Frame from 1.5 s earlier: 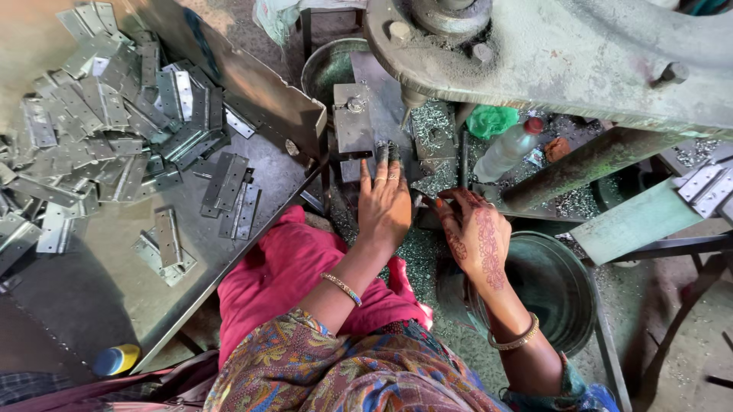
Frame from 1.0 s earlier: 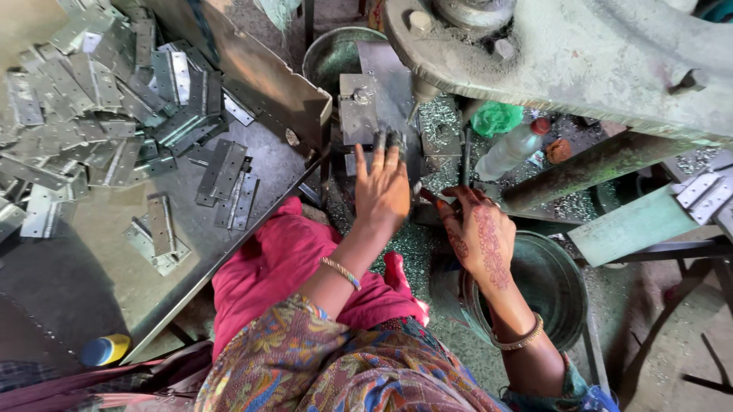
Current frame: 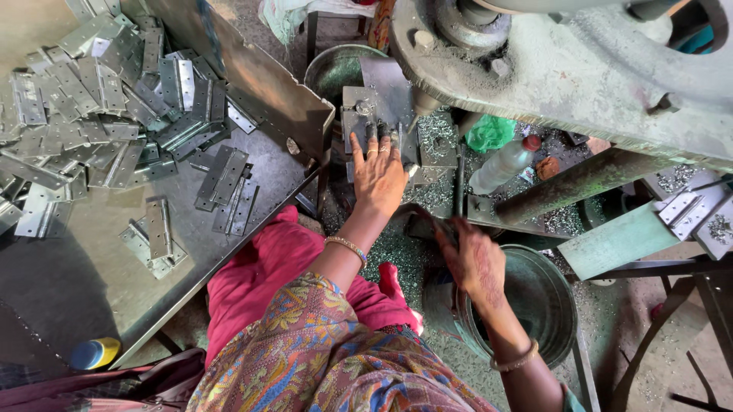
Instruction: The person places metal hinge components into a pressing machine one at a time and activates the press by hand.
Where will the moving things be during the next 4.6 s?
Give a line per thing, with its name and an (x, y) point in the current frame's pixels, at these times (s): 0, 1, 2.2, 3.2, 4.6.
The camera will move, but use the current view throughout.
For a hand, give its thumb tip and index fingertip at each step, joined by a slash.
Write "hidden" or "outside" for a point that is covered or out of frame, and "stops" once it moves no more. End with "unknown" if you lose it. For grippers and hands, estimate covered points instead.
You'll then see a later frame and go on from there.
steel hinge: (400, 142) (396, 154) (395, 130) stops
left hand: (408, 166)/(391, 139) (389, 189)/(386, 173) (395, 163)/(391, 148) (391, 162)/(388, 150) (389, 168)/(387, 151)
right hand: (442, 241)/(450, 227) (429, 242)/(445, 222) (433, 246)/(452, 225) (436, 258)/(449, 245) (434, 260)/(451, 247)

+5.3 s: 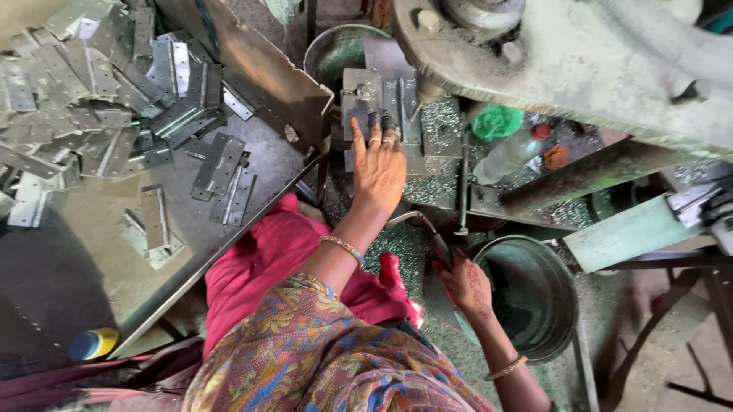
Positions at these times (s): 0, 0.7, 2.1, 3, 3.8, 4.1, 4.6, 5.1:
curved metal press lever: (428, 225) (433, 225) (436, 206) (438, 208) (432, 203) (433, 203) (423, 202) (421, 203)
steel hinge: (401, 109) (405, 91) stops
steel hinge: (234, 197) (234, 197) (234, 197) (233, 197) (256, 218) (260, 203) (255, 209) (251, 201)
left hand: (398, 152)/(393, 138) (395, 129)/(392, 114) (252, 210)/(226, 187) (242, 213)/(213, 201) (263, 230)/(240, 218) (262, 227)/(246, 205) (263, 226)/(251, 206) (240, 198)/(232, 191)
right hand: (435, 260)/(447, 249) (440, 266)/(451, 257) (456, 225)/(462, 208) (459, 232)/(465, 211) (452, 230)/(457, 210) (449, 226)/(457, 210) (439, 227)/(448, 210) (439, 225)/(448, 210)

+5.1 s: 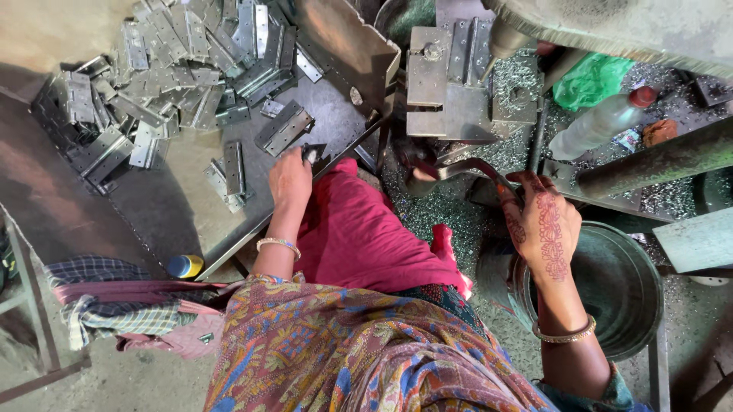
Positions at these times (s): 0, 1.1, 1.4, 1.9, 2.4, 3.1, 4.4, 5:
curved metal press lever: (483, 168) (498, 173) (495, 172) (501, 189) (502, 189) (499, 181) (496, 194) (497, 175)
steel hinge: (470, 51) (470, 51) (470, 51) (470, 51) (472, 29) (467, 24) (470, 10) outside
steel hinge: (310, 156) (470, 107) (471, 100) (474, 98) (474, 96) (471, 92) (470, 77) (470, 61)
left hand: (306, 160)/(299, 153) (470, 146)/(465, 114) (468, 136)/(462, 113) (467, 134)/(463, 117) (468, 132)/(464, 113) (463, 128)/(459, 111) (468, 112)/(461, 90) (467, 102)/(463, 86)
right hand: (502, 193)/(514, 178) (499, 194)/(514, 180) (499, 196)/(512, 180) (501, 218)/(521, 206) (502, 217)/(520, 206) (501, 211)/(522, 200) (502, 235)/(517, 227) (500, 206)/(522, 196)

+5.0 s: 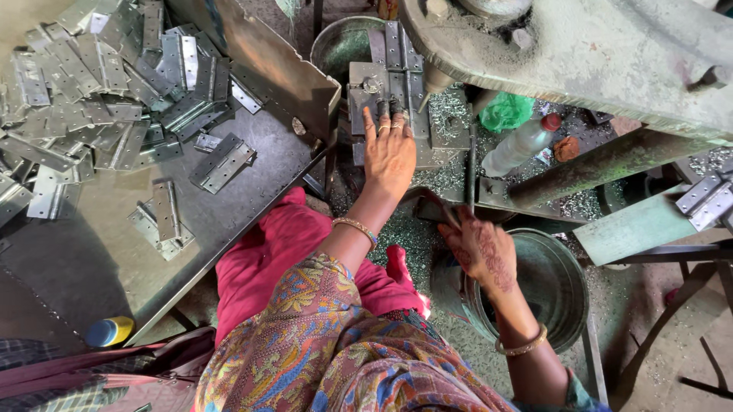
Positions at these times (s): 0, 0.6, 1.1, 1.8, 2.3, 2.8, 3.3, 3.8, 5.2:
curved metal press lever: (439, 204) (442, 207) (441, 215) (441, 222) (438, 212) (441, 206) (435, 212) (430, 202) (436, 203)
steel hinge: (408, 101) (415, 102) (411, 88) (414, 93) (405, 81) (408, 84) (407, 89) (414, 147) (407, 131)
left hand: (408, 137)/(403, 123) (409, 136)/(405, 120) (403, 122)/(402, 101) (405, 129)/(403, 111) (396, 117)/(395, 100) (400, 122)/(397, 104) (402, 122)/(397, 106) (409, 161)/(412, 147) (403, 151)/(400, 129)
right hand: (444, 232)/(461, 221) (444, 233)/(463, 217) (441, 243)/(460, 236) (443, 249)/(460, 237) (442, 243)/(458, 238) (445, 236)/(464, 226) (442, 240)/(457, 227) (436, 220)/(446, 206) (439, 224)/(452, 205)

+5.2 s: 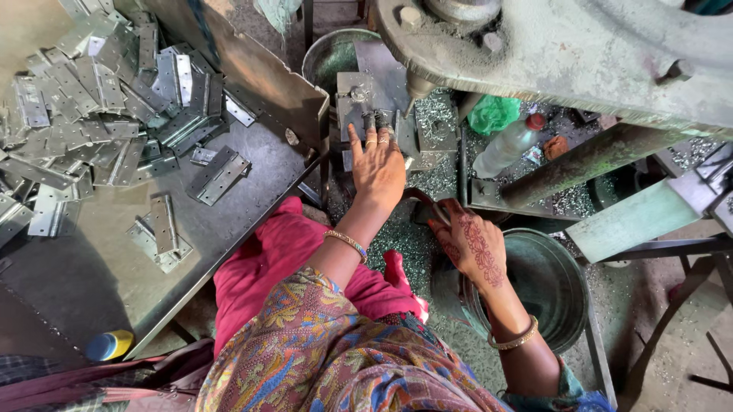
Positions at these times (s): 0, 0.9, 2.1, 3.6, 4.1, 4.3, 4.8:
curved metal press lever: (429, 204) (428, 220) (431, 205) stops
steel hinge: (396, 135) (391, 136) (394, 118) (394, 103) (396, 111) stops
left hand: (393, 155)/(389, 133) (388, 164)/(383, 145) (395, 155)/(390, 148) (391, 145)/(388, 128) (393, 153)/(390, 138) stops
right hand: (434, 224)/(446, 205) (437, 252)/(448, 245) (437, 235)/(453, 222) (437, 235)/(455, 222) (436, 239)/(456, 225) (433, 236)/(455, 228) (438, 241)/(454, 228)

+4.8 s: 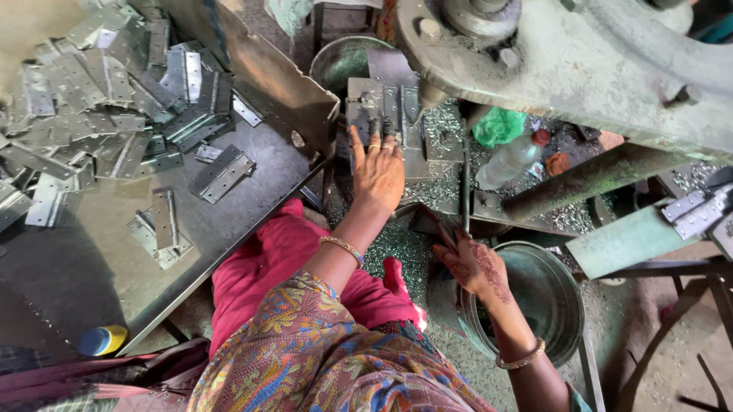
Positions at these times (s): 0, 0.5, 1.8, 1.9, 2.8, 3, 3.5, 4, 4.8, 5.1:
right hand: (437, 248)/(454, 236) (436, 245)/(452, 234) (436, 243)/(456, 237) (437, 238)/(456, 230) (436, 233)/(457, 223) (438, 236)/(459, 227) (441, 241)/(460, 232) (436, 246)/(455, 235) (441, 235)/(460, 227) (441, 257)/(453, 251)

